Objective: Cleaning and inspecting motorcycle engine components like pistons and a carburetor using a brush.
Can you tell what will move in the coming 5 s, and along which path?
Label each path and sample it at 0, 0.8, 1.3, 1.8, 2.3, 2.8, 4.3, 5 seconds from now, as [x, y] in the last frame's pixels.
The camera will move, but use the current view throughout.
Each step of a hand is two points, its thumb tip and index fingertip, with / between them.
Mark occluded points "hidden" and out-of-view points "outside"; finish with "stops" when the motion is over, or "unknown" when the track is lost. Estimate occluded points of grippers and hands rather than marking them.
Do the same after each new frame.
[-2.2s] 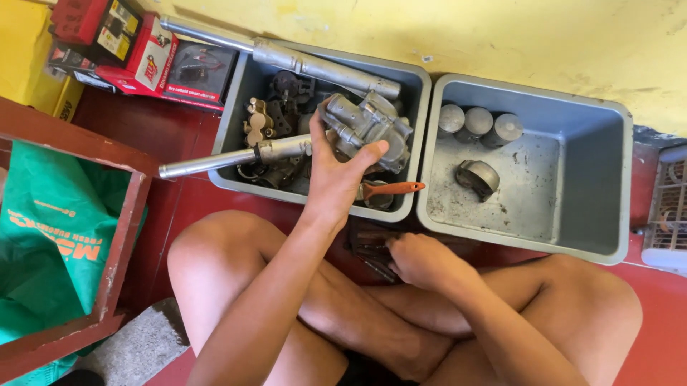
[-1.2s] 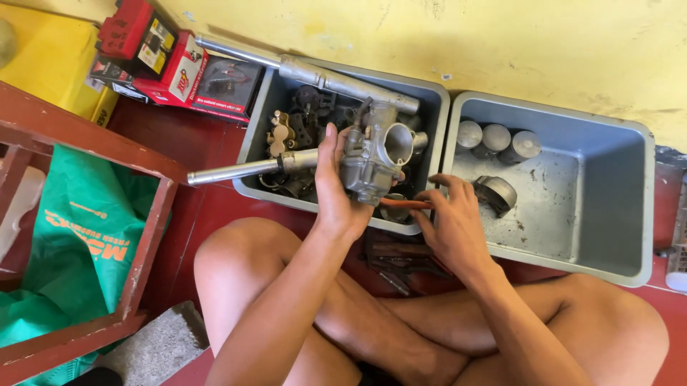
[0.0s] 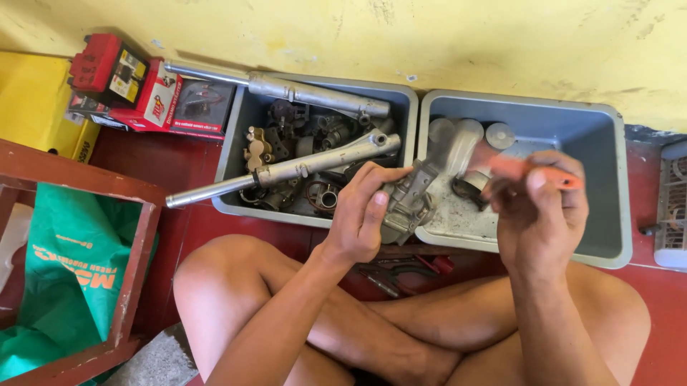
grey metal carburetor: [406, 204] [390, 186] [369, 176] [368, 176] [378, 170] [368, 164] [391, 163] [370, 176]
orange-handled paintbrush: [505, 165] [458, 215] [429, 204] [438, 183] [446, 212] [438, 217] [428, 195] [426, 198]
left hand: [381, 192]/[408, 171] [348, 172]/[386, 147] [319, 147]/[351, 142] [345, 145]/[364, 154] [383, 159]/[364, 160] [375, 159]/[344, 154] [367, 162]/[376, 155] [341, 146]/[356, 139]
right hand: [534, 174]/[537, 164] [481, 203]/[469, 196] [455, 201]/[445, 189] [471, 186]/[463, 171] [423, 212]/[427, 203] [418, 215]/[416, 210] [412, 201]/[423, 171] [415, 208]/[419, 184]

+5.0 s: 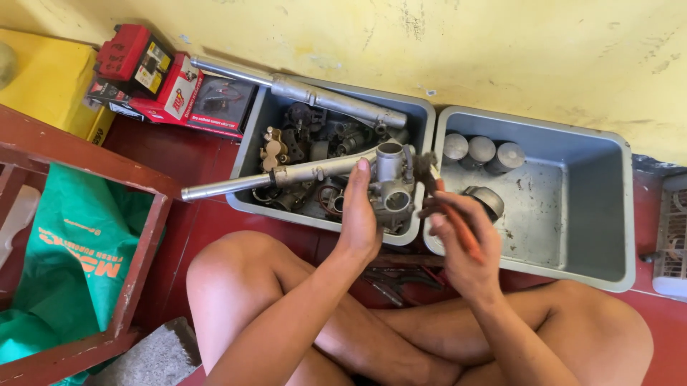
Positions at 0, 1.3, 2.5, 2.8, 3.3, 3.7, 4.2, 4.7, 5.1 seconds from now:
grey metal carburetor: [391, 184] [401, 191] [399, 183] [397, 187] [406, 203] [402, 202] [403, 195] stops
orange-handled paintbrush: [448, 209] [469, 236] [452, 263] [446, 263] [471, 235] [466, 246] [455, 241] [464, 219] [459, 227]
left hand: [367, 152]/[377, 147] [367, 168]/[385, 186] [381, 156]/[362, 162] [373, 159]/[393, 171] [395, 170]/[396, 182] [382, 168]/[387, 182] [386, 156]/[400, 164] [393, 169]/[396, 173] [401, 162]/[377, 167]
right hand: [434, 218]/[439, 196] [453, 237]/[446, 234] [427, 250]/[423, 260] [417, 250]/[413, 262] [453, 218]/[444, 228] [434, 238]/[434, 237] [430, 228]/[425, 236] [461, 200]/[455, 207] [446, 208]/[441, 219]

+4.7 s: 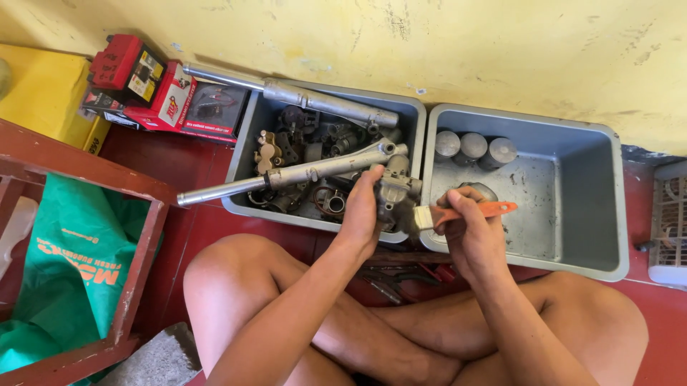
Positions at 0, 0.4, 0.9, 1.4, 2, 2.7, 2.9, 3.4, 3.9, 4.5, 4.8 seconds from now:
grey metal carburetor: [394, 189] [397, 189] [398, 188] [397, 191] [396, 188] [388, 187] [391, 189] [392, 171] [389, 192] [387, 182] [380, 183]
orange-handled paintbrush: [456, 213] [452, 222] [462, 224] [443, 237] [471, 221] [451, 229] [455, 231] [471, 229] [430, 250] [455, 229] [454, 234]
left hand: [384, 166]/[389, 171] [391, 159]/[370, 165] [393, 160]/[369, 165] [382, 174]/[383, 167] [377, 170]/[382, 164] [373, 164]/[370, 158] [372, 169]/[382, 173] [365, 159]/[367, 155] [376, 165]/[392, 161] [366, 158]/[374, 150] [362, 162]/[371, 155]
right hand: [453, 195]/[448, 202] [438, 203]/[434, 214] [447, 208]/[441, 217] [413, 229]/[413, 234] [447, 204]/[443, 215] [425, 215]/[423, 226] [430, 213]/[423, 219] [450, 209]/[443, 216] [405, 234]/[401, 240] [441, 212]/[434, 215] [425, 231]/[428, 227]

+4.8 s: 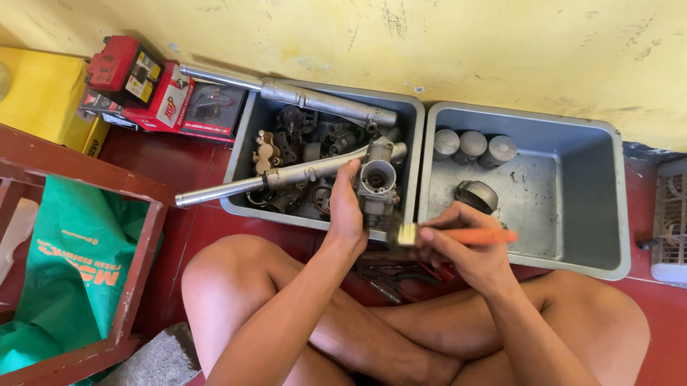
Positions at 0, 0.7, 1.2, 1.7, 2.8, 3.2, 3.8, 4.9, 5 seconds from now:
grey metal carburetor: [378, 184] [388, 191] [398, 191] [401, 199] [406, 199] [393, 199] [404, 199] [411, 204] [414, 208]
orange-handled paintbrush: [451, 236] [484, 199] [463, 236] [455, 231] [483, 228] [435, 247] [438, 248] [530, 211] [525, 224]
left hand: [359, 164]/[369, 157] [375, 165]/[383, 154] [388, 174]/[385, 158] [392, 180]/[386, 165] [394, 176]/[398, 164] [381, 171]/[381, 164] [393, 179]/[385, 164] [400, 180]/[401, 172] [402, 185]/[405, 175]
right hand: [422, 232]/[425, 228] [465, 194]/[474, 177] [438, 230]/[447, 219] [429, 220]/[433, 213] [457, 220]/[460, 216] [424, 244]/[410, 240] [414, 241]/[415, 238] [510, 200]/[519, 204] [498, 214]/[507, 213]

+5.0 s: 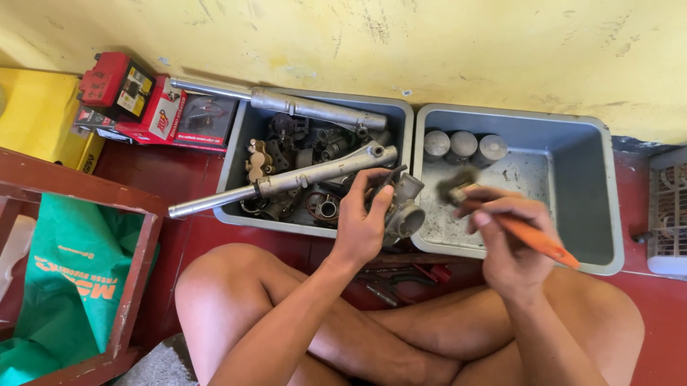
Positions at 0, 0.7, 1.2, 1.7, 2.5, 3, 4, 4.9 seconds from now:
grey metal carburetor: [400, 209] [413, 217] [391, 201] [423, 188] [571, 152] [550, 162] [547, 166] [447, 184]
orange-handled paintbrush: [507, 222] [507, 196] [407, 213] [474, 205] [596, 160] [566, 164] [565, 168] [477, 204]
left hand: [387, 187]/[391, 177] [405, 203]/[409, 185] [379, 174]/[372, 174] [432, 243]/[401, 150] [445, 210]/[426, 151] [412, 186]/[391, 150] [382, 181]/[364, 151] [461, 216]/[427, 172]
right hand: [480, 213]/[489, 211] [486, 199]/[476, 186] [394, 245]/[405, 191] [411, 230]/[428, 210] [554, 169]/[571, 165] [549, 183]/[568, 173] [533, 183]/[555, 178] [442, 229]/[454, 182]

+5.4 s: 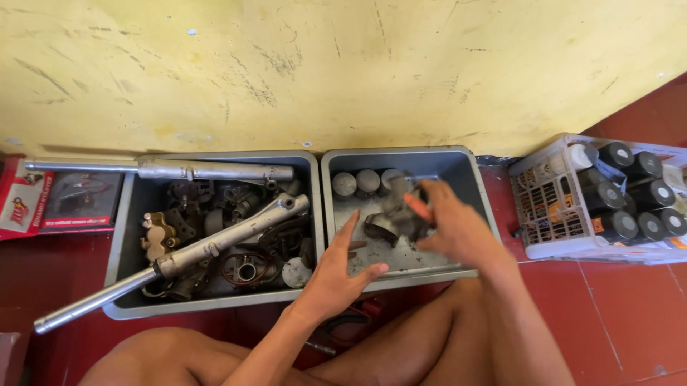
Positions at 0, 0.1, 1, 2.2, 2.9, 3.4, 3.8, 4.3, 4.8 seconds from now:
grey metal carburetor: [406, 209] [435, 198] [439, 197] stops
orange-handled paintbrush: [418, 207] [435, 191] [455, 182] [413, 221] [411, 224] [411, 225] [411, 226] [414, 229] [419, 228]
left hand: [390, 261]/[357, 212] [379, 257]/[348, 209] [321, 239]/[291, 199] [301, 259]/[287, 245] [297, 260]/[281, 259] [300, 272]/[302, 248] [301, 274]/[298, 245] [309, 261]/[299, 242] [306, 279]/[288, 253]
right hand: [422, 254]/[422, 189] [443, 229]/[449, 178] [444, 204]/[459, 173] [403, 210]/[398, 216] [402, 213]/[397, 218] [402, 214]/[397, 219] [406, 214]/[402, 223] [407, 218]/[402, 225] [416, 216]/[409, 222]

